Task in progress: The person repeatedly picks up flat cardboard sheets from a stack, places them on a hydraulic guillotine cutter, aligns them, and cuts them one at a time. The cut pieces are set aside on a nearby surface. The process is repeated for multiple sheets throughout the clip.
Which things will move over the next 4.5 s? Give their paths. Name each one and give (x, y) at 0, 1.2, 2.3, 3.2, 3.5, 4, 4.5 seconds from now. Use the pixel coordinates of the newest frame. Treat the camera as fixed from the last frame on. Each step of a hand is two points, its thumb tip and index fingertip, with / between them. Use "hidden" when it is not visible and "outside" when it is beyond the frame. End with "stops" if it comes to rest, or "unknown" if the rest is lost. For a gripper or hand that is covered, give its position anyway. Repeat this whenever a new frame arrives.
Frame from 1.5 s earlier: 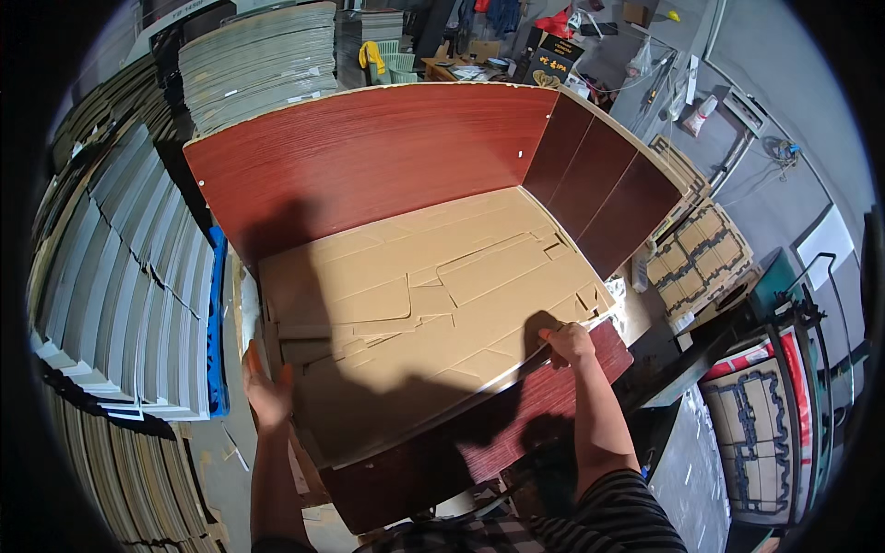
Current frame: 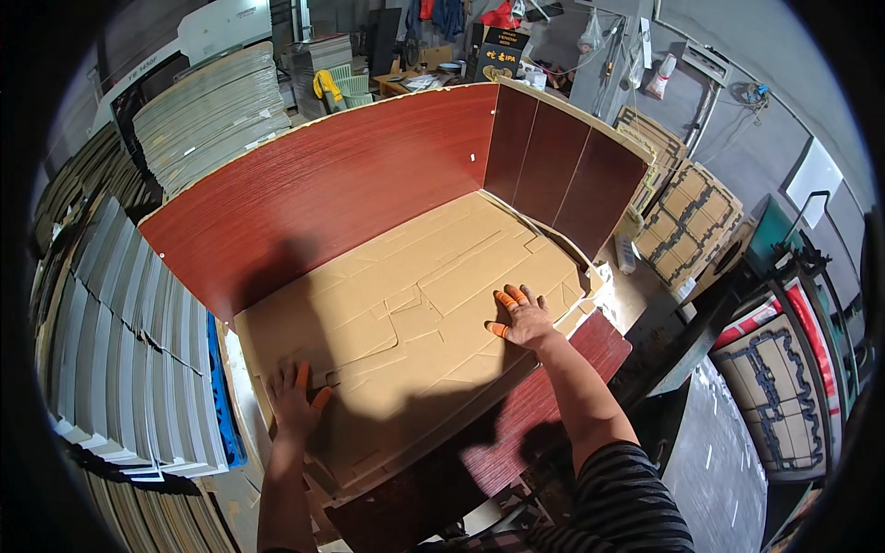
left hand: (327, 392)/(303, 364) (334, 388)/(319, 361) (352, 377)/(326, 340) stops
right hand: (487, 329)/(500, 292) (486, 329)/(501, 292) (482, 327)/(495, 291) (478, 329)/(494, 292) (479, 327)/(493, 289) (520, 288)/(536, 263) (522, 266)/(540, 241)

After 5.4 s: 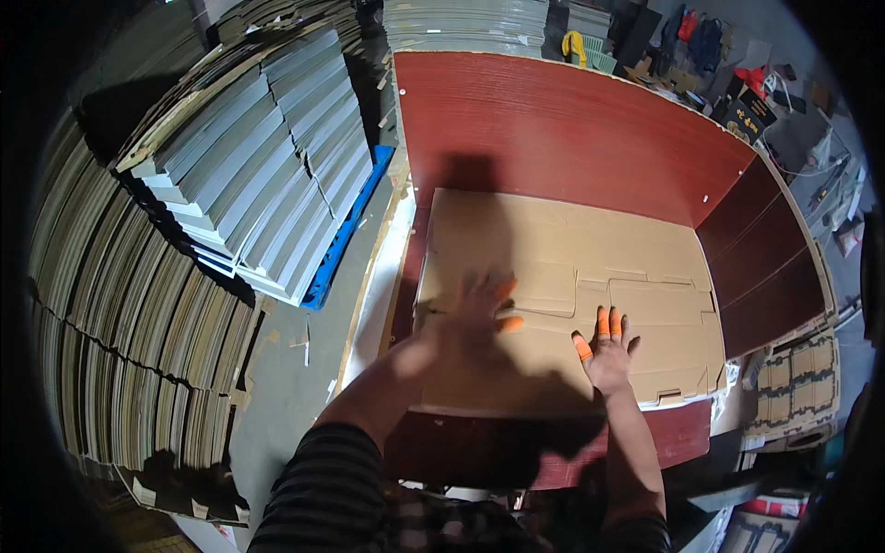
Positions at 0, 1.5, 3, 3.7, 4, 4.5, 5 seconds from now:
die-cut brown cardboard sheet: (581, 293) (488, 340) hidden hidden hidden hidden hidden
left hand: (517, 320)/(508, 279) (434, 274)/(432, 271) (483, 378)/(490, 329) outside unknown
right hand: (576, 339)/(605, 311) (515, 407)/(549, 377) (501, 445)/(536, 418) unknown

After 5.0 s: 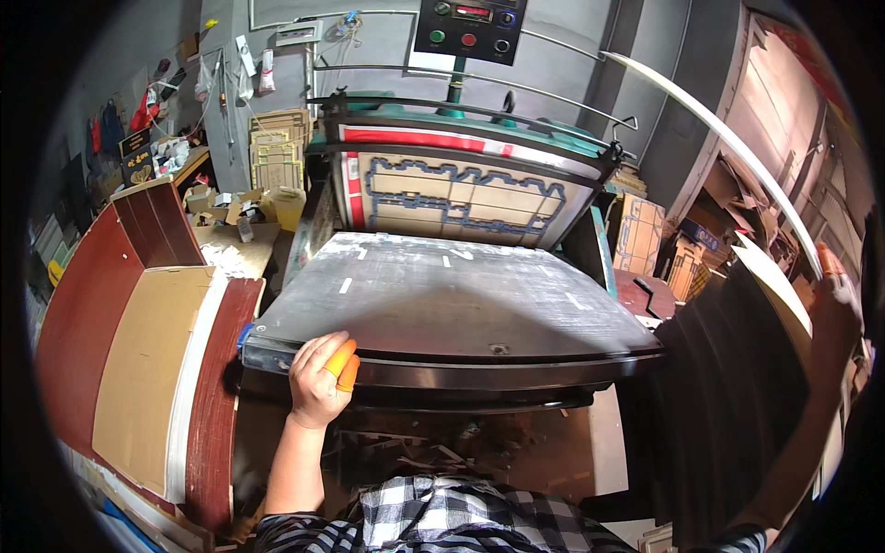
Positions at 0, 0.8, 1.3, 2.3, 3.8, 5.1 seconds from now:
brown cardboard sheet: (740, 149) (454, 290) (458, 280) (470, 283) (458, 281) (459, 282)
left hand: (355, 357)/(350, 345) (260, 393)/(253, 383) (364, 344)/(357, 321) (380, 327)/(358, 302) (443, 337)/(424, 307) (467, 346)/(452, 327)
right hand: (823, 281)/(820, 269) (479, 329)/(482, 328) (460, 330)/(466, 311) (525, 324)/(539, 316) (475, 313)/(483, 298) (503, 105)/(506, 70)

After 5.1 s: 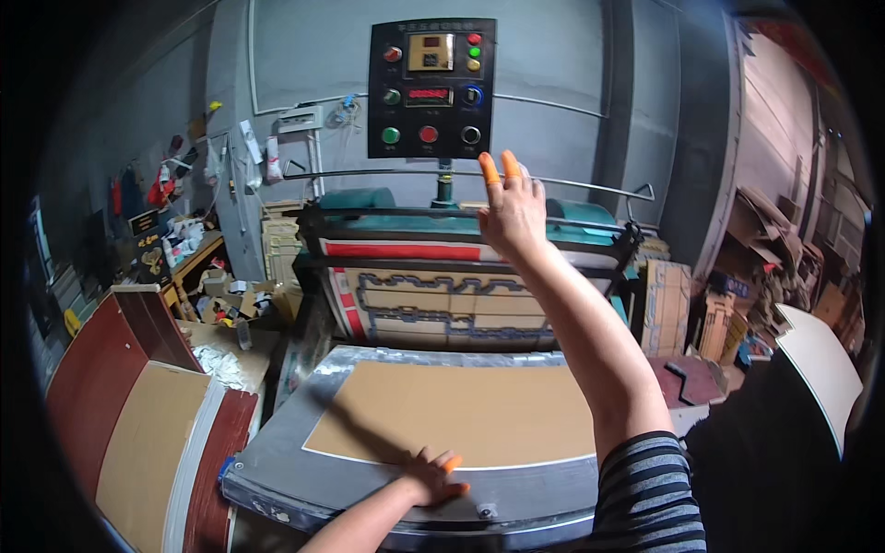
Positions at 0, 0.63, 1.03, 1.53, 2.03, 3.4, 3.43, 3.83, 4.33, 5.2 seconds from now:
brown cardboard sheet: (463, 412) (463, 412) hidden hidden hidden (454, 480) (454, 479) (249, 434) (106, 455) (123, 472)
left hand: (466, 487)/(453, 463) (477, 485)/(463, 454) (466, 281)/(452, 265) (508, 477)/(499, 468) (484, 513)/(468, 507) (331, 525)/(339, 509) (329, 521)/(337, 509) (99, 409)/(112, 401) unknown
right hand: (489, 213)/(487, 166) (509, 192)/(497, 145) (644, 426)/(643, 387) (612, 416)/(604, 389) (616, 462)/(612, 442) (572, 529)/(575, 512) (575, 526)/(575, 515) (418, 500)/(399, 480) (179, 470)/(167, 451) (177, 467)/(184, 452)

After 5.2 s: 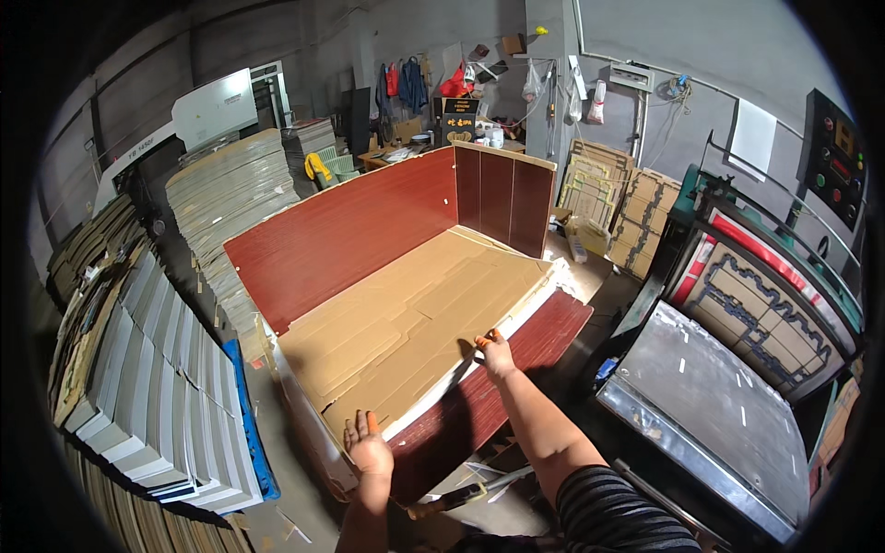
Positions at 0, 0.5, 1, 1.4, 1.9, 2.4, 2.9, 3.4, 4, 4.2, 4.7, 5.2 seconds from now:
brown cardboard sheet: (412, 318) (425, 307) stops
brown cardboard sheet: hidden hidden hidden hidden hidden hidden hidden (819, 393) (778, 422) (775, 419) (768, 410) (770, 410)
left hand: (374, 426)/(369, 414) (393, 408)/(389, 391) (501, 351)/(491, 329) (686, 358)/(696, 336) (690, 393)/(697, 373) (668, 399)/(676, 381) (686, 394)/(694, 376) (719, 405)/(738, 360) (723, 458)/(718, 433) (718, 448)/(715, 425) (711, 435)/(709, 413) (696, 417)/(687, 388)
right hand: (476, 336)/(487, 324) (508, 482)/(505, 470) unknown

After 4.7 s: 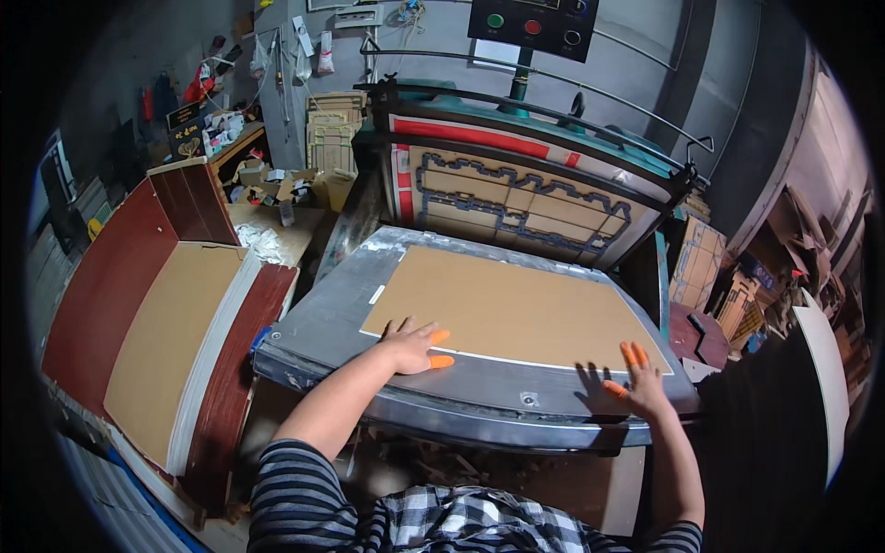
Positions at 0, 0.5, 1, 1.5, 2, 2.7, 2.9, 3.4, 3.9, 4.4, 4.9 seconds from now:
brown cardboard sheet: (512, 310) (516, 309) (518, 308) (535, 313) (524, 309) (509, 304) (507, 302) (499, 300) (506, 319) (503, 326) (488, 303)
left hand: (448, 359)/(444, 332) (416, 345)/(401, 315) (406, 344)/(398, 318) (426, 336)/(428, 318) (399, 316)/(405, 300) (380, 327)/(379, 314) (387, 323)/(387, 309) (406, 285)/(413, 276) (434, 357)/(434, 346) (438, 350)/(435, 340) (388, 296)/(386, 291)
right hand: (611, 385)/(630, 348) (582, 383)/(591, 363) (579, 376)/(590, 357) (603, 391)/(618, 368) (593, 393)/(611, 369) (555, 373)/(577, 361) (555, 373)/(579, 360) (586, 380)/(603, 361) (606, 397)/(625, 370) (609, 394)/(623, 370) (555, 368)/(575, 355)

